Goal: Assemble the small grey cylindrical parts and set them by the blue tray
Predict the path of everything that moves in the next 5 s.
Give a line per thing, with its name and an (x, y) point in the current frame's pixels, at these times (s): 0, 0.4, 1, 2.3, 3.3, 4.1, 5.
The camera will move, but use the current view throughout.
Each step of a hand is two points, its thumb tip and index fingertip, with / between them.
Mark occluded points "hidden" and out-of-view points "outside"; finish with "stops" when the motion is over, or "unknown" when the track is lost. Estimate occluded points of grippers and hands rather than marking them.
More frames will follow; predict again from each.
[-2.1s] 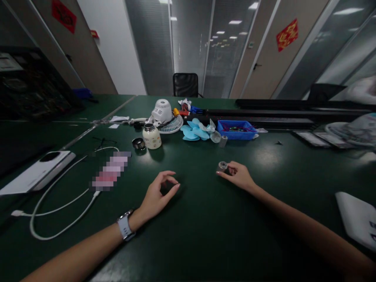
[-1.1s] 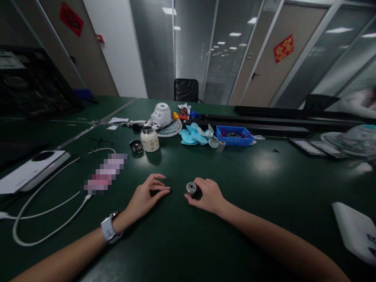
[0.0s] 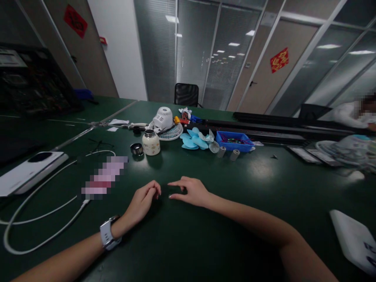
small grey cylindrical part: (222, 152) (222, 152) (222, 152) (221, 152) (193, 192) (223, 153) (223, 152)
left hand: (157, 187)/(160, 194) (157, 188)/(161, 196) (159, 189)/(162, 196) (161, 191)/(165, 197) (173, 196)/(173, 180) (172, 200)/(173, 181) (164, 185)/(164, 181)
right hand: (173, 197)/(170, 184) (209, 164)/(207, 162) (239, 149)/(239, 149) (219, 151)/(226, 151) (186, 200)/(194, 192) (220, 152)/(227, 146) (198, 166)/(196, 164)

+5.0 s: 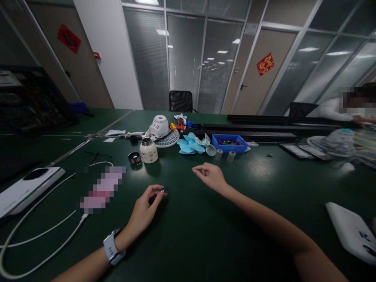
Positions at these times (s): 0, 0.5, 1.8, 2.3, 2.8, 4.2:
small grey cylindrical part: (231, 157) hidden (230, 158) (185, 202) (183, 202) (234, 154)
left hand: (162, 192)/(163, 188) (163, 193)/(164, 189) (164, 194)/(165, 190) (180, 205)/(176, 187) (170, 202)/(166, 190) (159, 189)/(160, 189)
right hand: (195, 171)/(194, 169) (221, 149)/(221, 149) (225, 160)/(226, 157) (180, 213)/(181, 204) (180, 216)/(179, 199) (173, 213)/(170, 197)

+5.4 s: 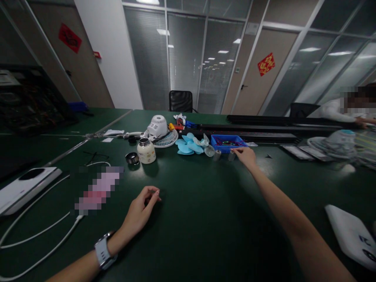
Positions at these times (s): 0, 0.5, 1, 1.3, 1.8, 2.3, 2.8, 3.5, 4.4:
small grey cylindrical part: (217, 155) (217, 155) (181, 207) (180, 211) (198, 204) (219, 155) stops
left hand: (159, 193)/(159, 192) (159, 193)/(160, 192) (176, 211)/(176, 193) (176, 206)/(171, 194) (169, 211)/(168, 191) (169, 211)/(169, 192) (153, 197)/(159, 200) (152, 199)/(156, 208) (153, 199)/(157, 207)
right hand: (233, 149)/(234, 149) (214, 155)/(219, 152) (181, 220)/(181, 202) (176, 224)/(179, 206) (198, 214)/(199, 200) (215, 155)/(221, 150) (165, 220)/(161, 205) (194, 179)/(190, 178) (220, 147)/(216, 143)

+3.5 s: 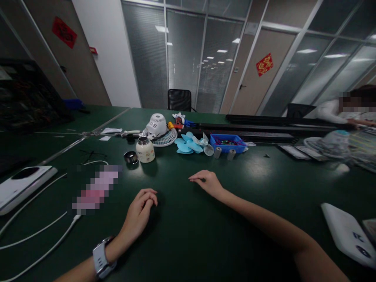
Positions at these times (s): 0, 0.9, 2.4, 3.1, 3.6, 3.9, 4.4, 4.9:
small grey cylindrical part: (231, 154) hidden (190, 194) (188, 204) (227, 156) stops
left hand: (151, 198)/(155, 207) (153, 197)/(156, 206) (165, 203)/(166, 217) (170, 207)/(170, 189) (170, 209)/(172, 188) (169, 206)/(171, 190) (155, 197)/(156, 205) (157, 199)/(159, 208)
right hand: (194, 178)/(190, 177) (220, 146)/(216, 142) (189, 205)/(188, 191) (185, 217)/(188, 203) (223, 160)/(228, 157) (223, 157)/(233, 148) (166, 214)/(164, 205) (229, 146)/(230, 146)

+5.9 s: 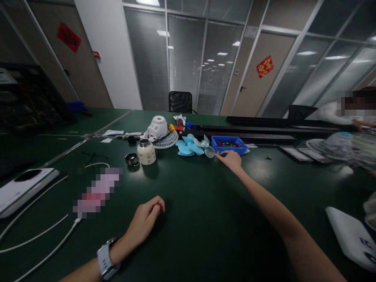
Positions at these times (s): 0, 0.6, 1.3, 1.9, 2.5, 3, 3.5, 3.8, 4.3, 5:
small grey cylindrical part: (228, 157) (228, 157) (228, 157) (228, 157) (228, 157) (228, 157) (229, 156) (229, 156) (230, 156) (194, 201)
small grey cylindrical part: (217, 156) (182, 208) (177, 211) (210, 176) (217, 155) stops
left hand: (160, 204)/(163, 212) (179, 211)/(177, 200) (174, 205)/(168, 186) (167, 215)/(167, 191) (158, 196)/(162, 197) (157, 196)/(159, 205) (154, 195)/(160, 201) (155, 196)/(161, 202) (156, 196)/(161, 203) (178, 213)/(182, 199)
right hand: (215, 155)/(221, 155) (175, 222)/(180, 212) (173, 224)/(179, 211) (208, 180)/(210, 174) (194, 173)/(197, 161) (184, 178)/(184, 175) (220, 148)/(221, 148) (219, 149)/(220, 149) (226, 155)/(234, 152) (193, 210)/(196, 201)

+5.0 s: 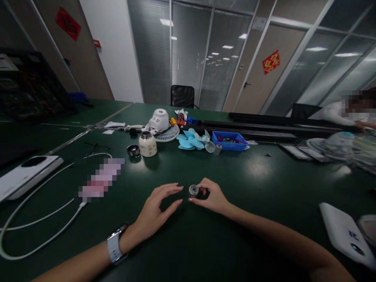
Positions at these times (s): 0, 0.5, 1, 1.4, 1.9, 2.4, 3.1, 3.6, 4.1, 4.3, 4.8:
small grey cylindrical part: (194, 191) (189, 199) (216, 175) (233, 154) (233, 154) (233, 154) (233, 154) (233, 154) (233, 154) (233, 154) hidden
small grey cylindrical part: (217, 150) (217, 150) (217, 150) (217, 150) (217, 150) (217, 150) (219, 148) (209, 167) (180, 202) (187, 203) (217, 156)
left hand: (178, 201)/(182, 189) (181, 195)/(176, 191) (177, 207)/(177, 198) (170, 193)/(174, 191) (159, 185)/(165, 191) (161, 186)/(166, 192) (163, 187)/(168, 194) (171, 194)/(175, 185) (177, 196)/(176, 189) (170, 201)/(169, 181) (171, 204)/(171, 182)
right hand: (192, 200)/(195, 192) (182, 209)/(191, 200) (210, 181)/(217, 179) (229, 155)/(236, 150) (171, 208)/(169, 201) (236, 147)/(236, 148) (221, 149)/(228, 145) (208, 170)/(212, 167) (177, 213)/(184, 202) (185, 213)/(192, 202) (215, 157)/(219, 155)

